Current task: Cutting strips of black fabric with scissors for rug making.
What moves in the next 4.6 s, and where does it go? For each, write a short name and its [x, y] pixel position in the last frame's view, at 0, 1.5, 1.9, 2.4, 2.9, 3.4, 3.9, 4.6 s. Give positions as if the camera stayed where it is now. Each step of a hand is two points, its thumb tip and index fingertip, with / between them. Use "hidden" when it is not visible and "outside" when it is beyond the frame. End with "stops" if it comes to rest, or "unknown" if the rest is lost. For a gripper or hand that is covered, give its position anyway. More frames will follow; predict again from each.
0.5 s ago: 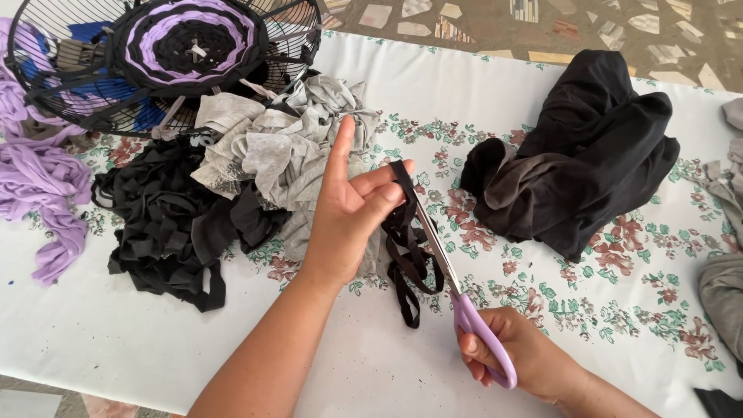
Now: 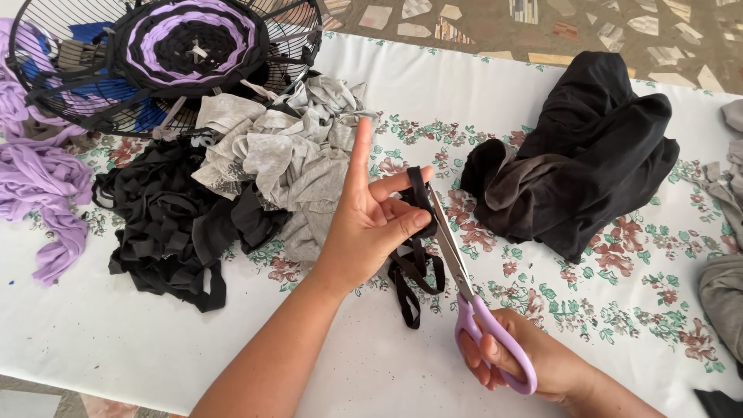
narrow black fabric strip: [416, 246] [411, 247] [412, 247] [423, 254] [432, 261] [415, 245] [418, 248] [427, 260]
left hand: [424, 215]/[362, 124] [411, 202]/[347, 127] [413, 207]/[345, 127] [434, 226]/[363, 135] [445, 239]/[380, 142] [406, 202]/[349, 121] [419, 214]/[346, 121] [438, 234]/[372, 134]
right hand: [496, 337]/[485, 363] [459, 341]/[470, 360] [468, 338]/[474, 360] [499, 347]/[487, 365] [501, 340]/[492, 366] [465, 339]/[477, 358] [487, 346]/[488, 369] [496, 340]/[489, 367]

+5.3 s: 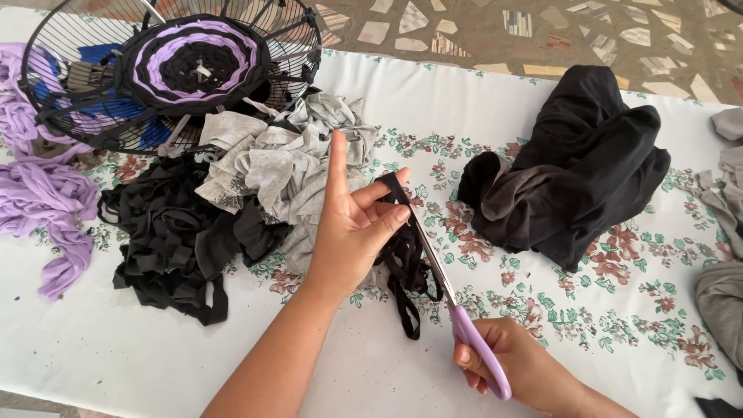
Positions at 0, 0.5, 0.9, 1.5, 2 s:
left hand: [405, 209]/[336, 134] [425, 230]/[361, 143] [408, 218]/[361, 139] [398, 210]/[351, 134] [399, 210]/[350, 132]
right hand: [452, 349]/[465, 367] [485, 347]/[482, 368] [469, 345]/[478, 362] [473, 350]/[476, 365] [475, 349]/[475, 364]

